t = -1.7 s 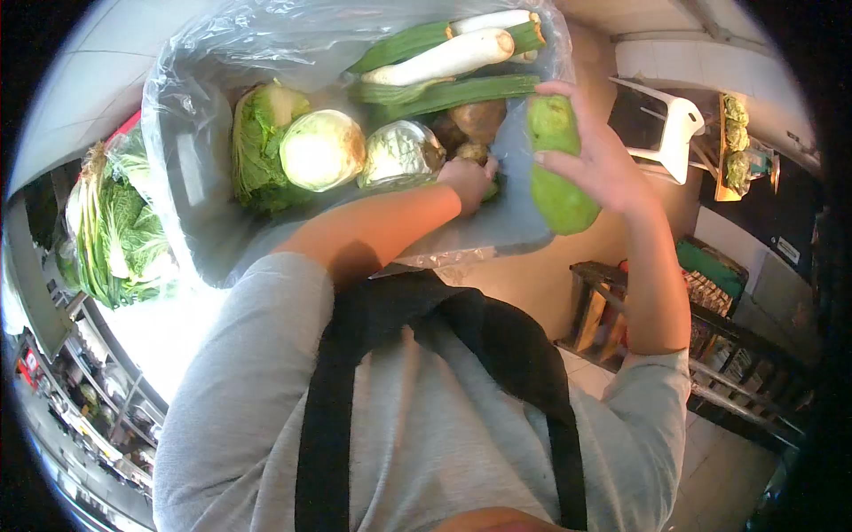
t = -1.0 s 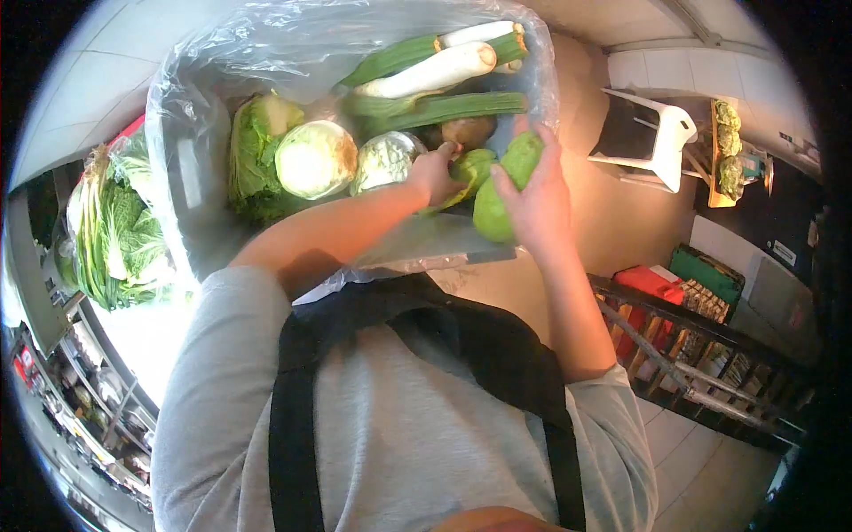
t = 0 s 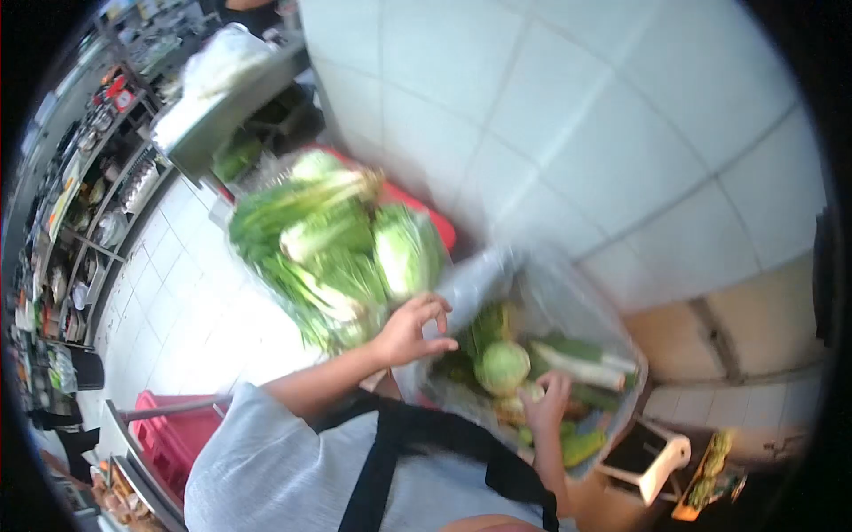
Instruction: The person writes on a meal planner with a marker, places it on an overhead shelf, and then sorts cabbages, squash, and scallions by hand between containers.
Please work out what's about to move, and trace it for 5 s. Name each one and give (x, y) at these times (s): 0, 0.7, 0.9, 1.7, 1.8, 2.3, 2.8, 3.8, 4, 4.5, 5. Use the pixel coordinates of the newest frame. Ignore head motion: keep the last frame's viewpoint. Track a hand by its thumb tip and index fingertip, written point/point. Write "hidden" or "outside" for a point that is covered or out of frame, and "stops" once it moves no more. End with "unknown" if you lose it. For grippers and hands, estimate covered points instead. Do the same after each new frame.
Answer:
left hand: (450, 343)/(444, 326) (211, 248)/(208, 241) (173, 219)/(167, 209) (176, 137)/(181, 117) (175, 137)/(180, 118) (139, 125)/(137, 115) (116, 129)/(115, 123) (95, 142)/(98, 142) (74, 150)/(74, 152) (74, 149)/(81, 137) (78, 143)/(85, 132)
right hand: (526, 392)/(540, 381) (369, 239)/(384, 209) (304, 220)/(311, 186) (183, 95)/(185, 74) (185, 98)/(188, 79) (160, 83)/(164, 59) (135, 73)/(137, 50) (148, 80)/(154, 63) (141, 83)/(149, 66) (132, 82)/(135, 70) (137, 89)/(139, 79)

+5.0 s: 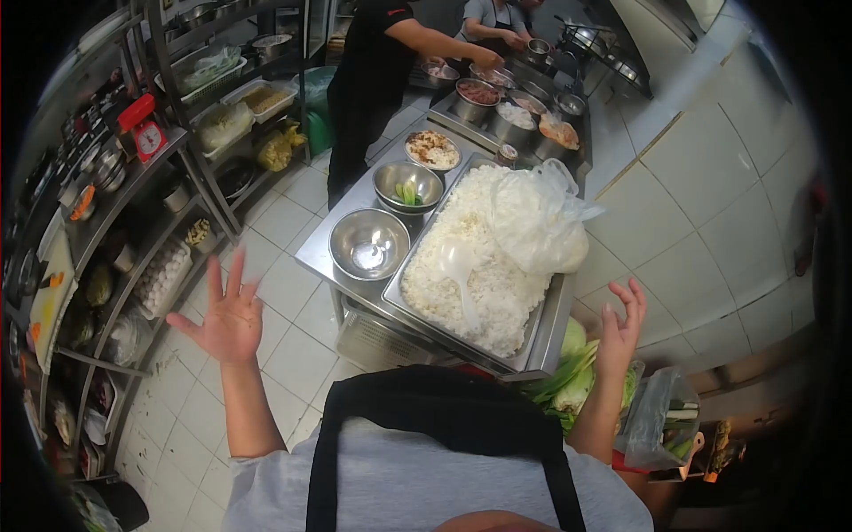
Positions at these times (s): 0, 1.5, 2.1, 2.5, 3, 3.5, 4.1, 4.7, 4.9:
left hand: (164, 312)/(220, 293) (168, 299)/(222, 279) (161, 263)/(207, 293) (203, 220)/(248, 252) (338, 362)/(329, 360) (430, 429)/(420, 426) (595, 404)/(590, 399) (670, 428)/(667, 436) (661, 425)/(652, 431)
right hand: (608, 306)/(614, 287) (610, 299)/(617, 280) (564, 328)/(585, 310) (556, 328)/(578, 314) (572, 353)/(597, 346) (523, 519)/(526, 511) (629, 489)/(628, 486) (663, 416)/(661, 414) (656, 412)/(652, 414)

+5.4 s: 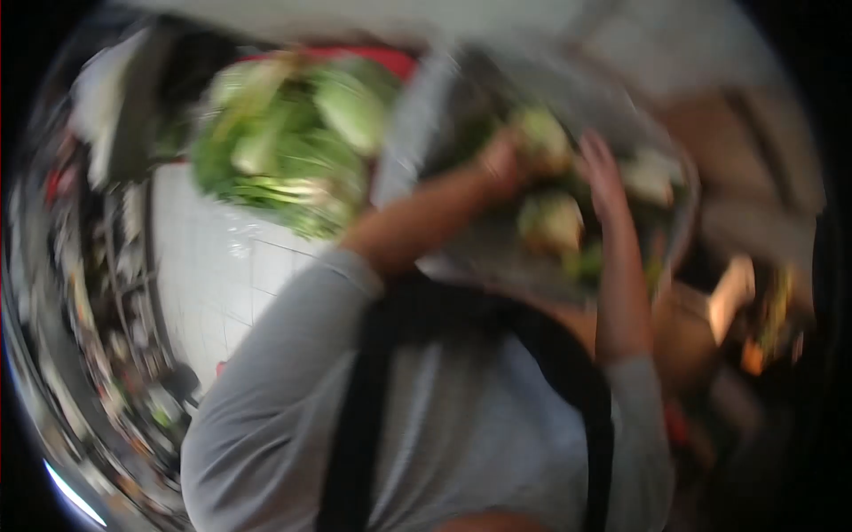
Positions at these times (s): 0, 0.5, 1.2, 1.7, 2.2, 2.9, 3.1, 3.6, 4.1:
large green chayote squash: (639, 276) (639, 276) (639, 276) (639, 276) (561, 241) (605, 242) (648, 261) (367, 187) (301, 126)
pear-shaped green chayote squash: (584, 265) (584, 265) (584, 265) (565, 242) (542, 218) (529, 238) (576, 215) (309, 200) (311, 132)
large blemished cabbage: (550, 223) (550, 223) (557, 219) (543, 148) (519, 127) stops
left hand: (521, 123)/(545, 134) (536, 192)/(517, 196) (561, 190)/(537, 193) (592, 156)/(588, 112) (535, 201)/(545, 195) (532, 223)/(536, 214) (554, 239)/(565, 203) (254, 204)/(319, 177) (292, 147)/(278, 135)
right hand: (582, 144)/(583, 134) (590, 218)/(590, 223) (583, 193)/(563, 201) (575, 153)/(543, 139) (566, 230)/(555, 216) (604, 267)/(616, 220) (657, 262)/(650, 233) (380, 158)/(404, 130) (310, 138)/(337, 110)

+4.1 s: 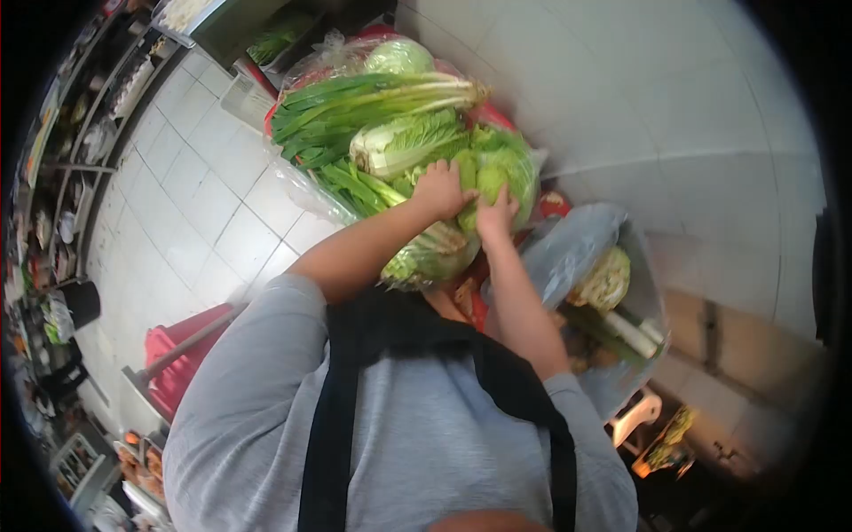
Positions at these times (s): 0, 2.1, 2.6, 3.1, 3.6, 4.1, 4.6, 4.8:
pear-shaped green chayote squash: (465, 178) (459, 144) stops
smooth round green cabbage: (398, 60) hidden (368, 70) (359, 56) (551, 153) (604, 351) (580, 340) (580, 340)

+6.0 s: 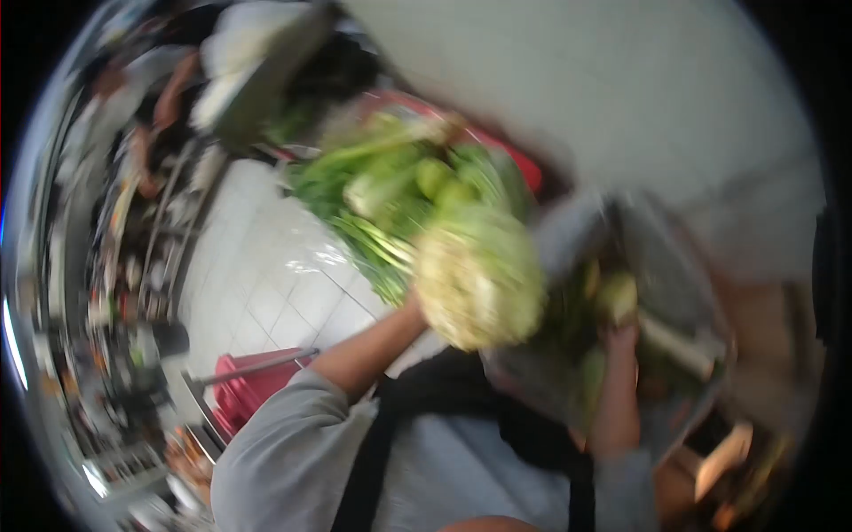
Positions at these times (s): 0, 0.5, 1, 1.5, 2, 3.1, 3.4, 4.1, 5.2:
small pale cabbage: (615, 297) (613, 297) (615, 296) (622, 292) (624, 296) (634, 384) (634, 408) stops
large blemished cabbage: (478, 277) (415, 258) (444, 272) (448, 273) (448, 271) (694, 429) (684, 378) stops
long white daikon radish: (676, 346) (676, 346) (676, 346) (676, 346) (676, 346) (676, 346) (676, 346) (676, 346) (635, 315)
left hand: (432, 241)/(477, 244) (422, 246)/(453, 253) (441, 248)/(468, 252) (398, 235)/(448, 240) (421, 230)/(454, 234) (708, 382)/(700, 386) (676, 348)/(662, 327) (571, 334)/(575, 339) (651, 320)/(678, 307)
right hand: (632, 300)/(622, 287) (629, 326)/(616, 308) (634, 305)/(630, 289) (643, 321)/(623, 303) (649, 292)/(637, 270) (724, 454)/(726, 425) (705, 401)/(714, 388) (687, 393)/(716, 365) (688, 401)/(720, 370)

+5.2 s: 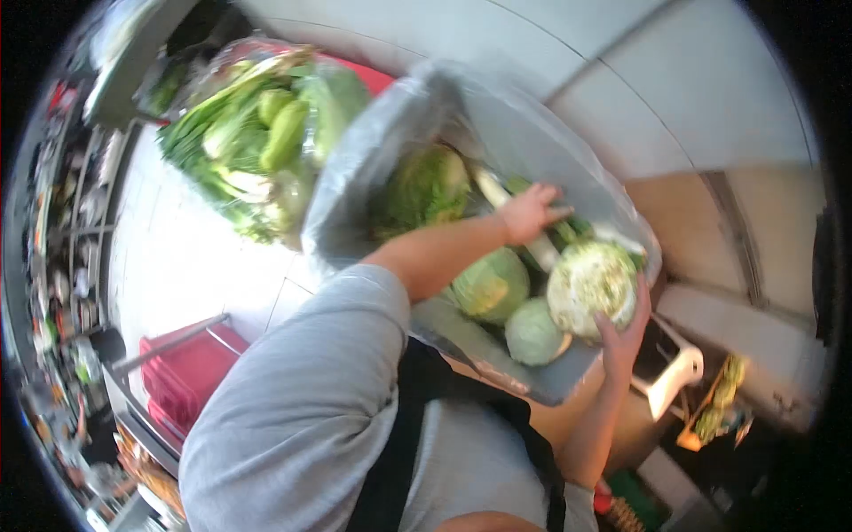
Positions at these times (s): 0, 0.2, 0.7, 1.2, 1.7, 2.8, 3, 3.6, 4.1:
large green chayote squash: (285, 134) (285, 134) (285, 134) (285, 134) (285, 134) (285, 134) (285, 134) (276, 132) (334, 164)
large blemished cabbage: (592, 289) (597, 288) (586, 287) (587, 369) (589, 281) (590, 280) (583, 279) stops
left hand: (538, 225)/(571, 207) (535, 238)/(558, 213) (574, 263)/(575, 242) (579, 351)/(586, 319) (580, 309)/(577, 258) (524, 272)/(533, 238) (307, 149)/(292, 117) (266, 116)/(265, 83) (270, 126)/(271, 93)
right hand: (600, 319)/(640, 278) (600, 319)/(647, 287) (592, 323)/(631, 303) (599, 405)/(643, 383) (599, 317)/(628, 289) (587, 307)/(639, 293) (546, 293)/(590, 259) (275, 149)/(266, 143) (302, 171)/(360, 137)

